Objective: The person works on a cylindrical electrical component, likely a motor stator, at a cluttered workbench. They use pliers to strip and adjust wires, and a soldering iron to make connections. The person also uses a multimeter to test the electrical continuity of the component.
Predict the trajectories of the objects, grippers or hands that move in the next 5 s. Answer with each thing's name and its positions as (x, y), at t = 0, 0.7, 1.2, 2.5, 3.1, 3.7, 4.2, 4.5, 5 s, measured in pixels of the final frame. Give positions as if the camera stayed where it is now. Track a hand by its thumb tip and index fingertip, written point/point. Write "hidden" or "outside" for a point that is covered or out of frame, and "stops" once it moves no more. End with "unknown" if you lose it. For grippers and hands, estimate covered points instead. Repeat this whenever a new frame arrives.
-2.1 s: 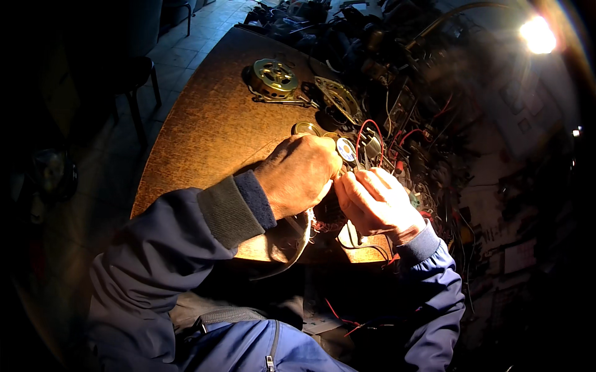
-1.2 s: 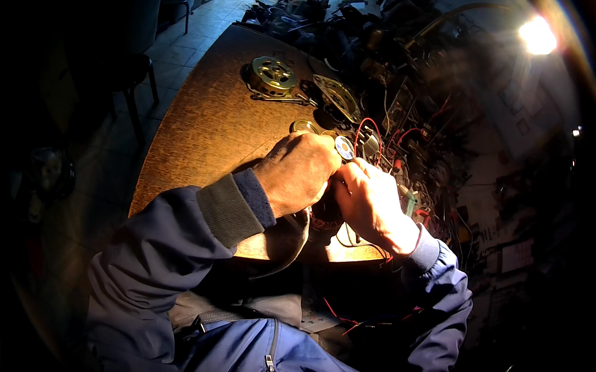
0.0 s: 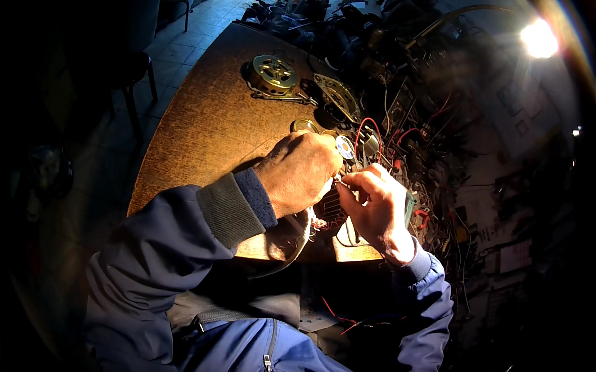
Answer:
right hand: (340, 187)/(347, 181) (341, 179)/(345, 188) (341, 194)/(343, 186) (341, 188)/(348, 181) (344, 191)/(342, 180) (343, 187)/(343, 185) (343, 179)/(345, 184) (354, 178)/(356, 173) (346, 185)/(345, 181)

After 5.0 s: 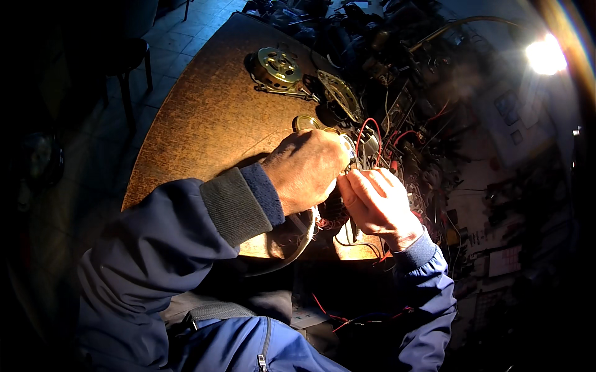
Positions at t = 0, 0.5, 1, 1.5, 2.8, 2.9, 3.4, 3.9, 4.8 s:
motor stator with copper windings: (324, 206) (323, 207) (326, 207) (326, 205) (323, 207) (323, 208) (326, 204) (320, 204) (309, 202)
left hand: (329, 174)/(326, 171) (326, 173)/(325, 169) (330, 172)/(328, 166) (327, 172)/(326, 166) (324, 173)/(327, 165) (323, 174)/(326, 165) (333, 175)/(330, 166) (322, 179)/(324, 171) (309, 175)/(315, 172)
right hand: (347, 184)/(348, 180) (343, 186)/(342, 177) (343, 178)/(340, 177) (349, 183)/(353, 181) (342, 179)/(346, 175) (342, 177)/(346, 177) (358, 174)/(355, 173) (340, 188)/(342, 181) (326, 201)/(336, 194)

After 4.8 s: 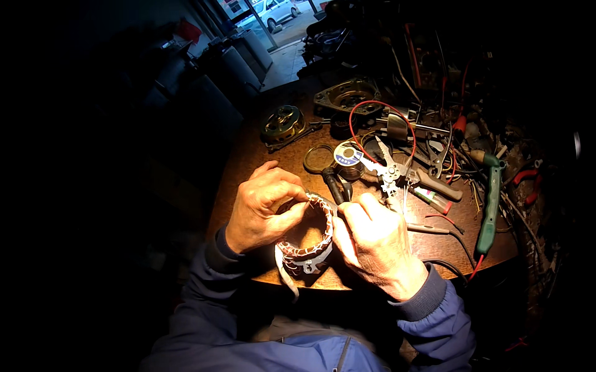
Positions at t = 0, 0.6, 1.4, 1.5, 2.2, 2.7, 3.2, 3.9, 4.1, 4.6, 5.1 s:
motor stator with copper windings: (305, 232) (305, 232) (306, 231) (309, 232) (336, 227) (335, 226) (341, 228) (342, 228) (341, 225) (306, 229) (297, 233)
left hand: (304, 206)/(302, 202) (303, 208)/(301, 202) (301, 208)/(301, 190) (301, 205)/(303, 190) (330, 192)/(330, 187) (325, 188)/(332, 186) (329, 190)/(333, 188) (327, 198)/(331, 186) (326, 201)/(330, 188) (299, 262)/(277, 194) (285, 266)/(283, 197)
right hand: (339, 224)/(344, 214) (341, 224)/(344, 213) (339, 219)/(349, 216) (344, 218)/(351, 211) (349, 205)/(348, 195) (337, 205)/(335, 197) (340, 199)/(342, 195) (342, 198)/(348, 196) (357, 181)/(360, 183) (343, 191)/(350, 200) (334, 209)/(341, 218)

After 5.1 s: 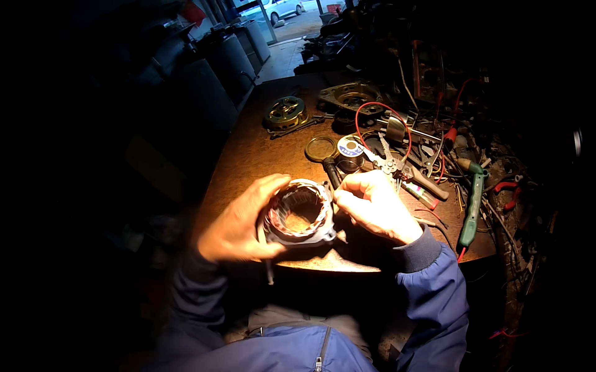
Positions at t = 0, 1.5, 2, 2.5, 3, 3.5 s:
left hand: (282, 247)/(289, 179) (301, 207)/(302, 199) (290, 205)/(301, 198) (290, 201)/(290, 207) (295, 198)/(291, 209) (297, 196)/(291, 204)
right hand: (334, 194)/(338, 205) (324, 213)/(331, 209) stops

